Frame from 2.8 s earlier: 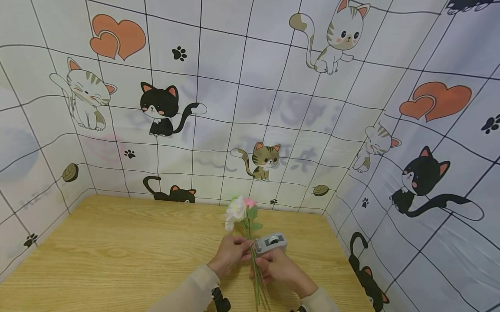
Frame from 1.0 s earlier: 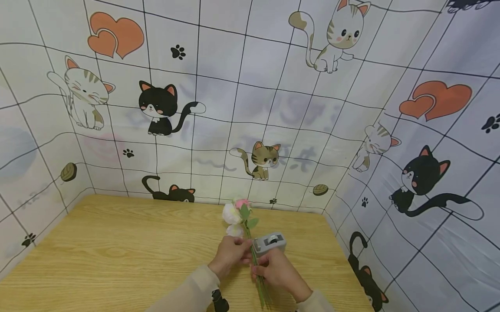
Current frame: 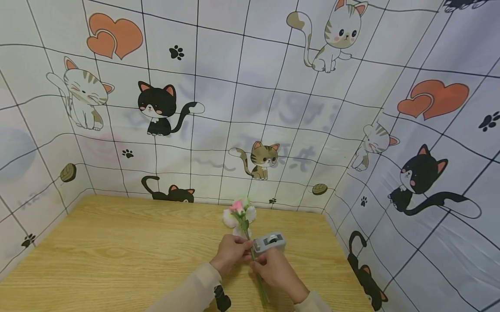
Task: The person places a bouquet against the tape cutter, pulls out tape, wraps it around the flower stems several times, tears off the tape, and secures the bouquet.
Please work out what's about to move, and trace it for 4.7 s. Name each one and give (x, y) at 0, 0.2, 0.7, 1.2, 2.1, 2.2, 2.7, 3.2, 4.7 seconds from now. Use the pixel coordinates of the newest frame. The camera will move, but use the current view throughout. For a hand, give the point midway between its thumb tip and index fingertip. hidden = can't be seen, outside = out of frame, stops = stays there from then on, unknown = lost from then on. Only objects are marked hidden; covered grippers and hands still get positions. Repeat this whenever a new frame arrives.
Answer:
bouquet of white, pink and green flowers: (248, 237) (247, 237) (247, 238) (246, 238) (243, 236) (242, 236) (239, 232) (234, 228) (223, 225)
left hand: (255, 244) (254, 244) (253, 247) (253, 248) (250, 243) (248, 242) (245, 239) (240, 236) (230, 235)
right hand: (254, 271) (253, 270) (255, 271) (255, 272) (252, 268) (251, 267) (244, 265) (240, 262) (230, 267)

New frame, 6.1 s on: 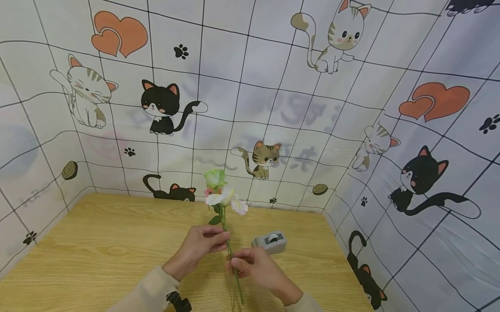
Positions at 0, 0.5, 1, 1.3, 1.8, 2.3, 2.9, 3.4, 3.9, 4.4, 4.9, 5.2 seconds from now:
left hand: (231, 234) (233, 236) (232, 237) (233, 236) (233, 235) (234, 235) (234, 235) (233, 234) (235, 235) (236, 238) (235, 243) (234, 246)

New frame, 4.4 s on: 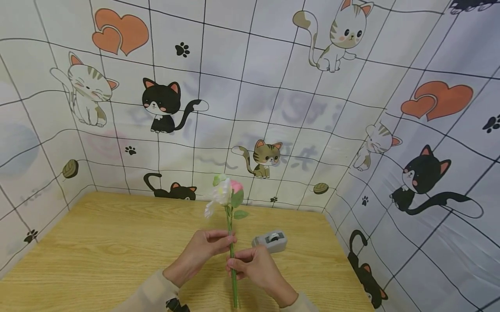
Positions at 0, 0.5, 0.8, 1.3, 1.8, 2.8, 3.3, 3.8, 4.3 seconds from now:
bouquet of white, pink and green flowers: (230, 226) (229, 227) (229, 227) (225, 227) (216, 226) (188, 227) (175, 229) (167, 233) (163, 233)
left hand: (237, 237) (236, 242) (235, 245) (232, 244) (223, 241) (190, 242) (176, 244) (169, 245) (165, 246)
right hand: (230, 262) (228, 262) (228, 261) (226, 264) (231, 261) (249, 252) (261, 248) (268, 247) (272, 246)

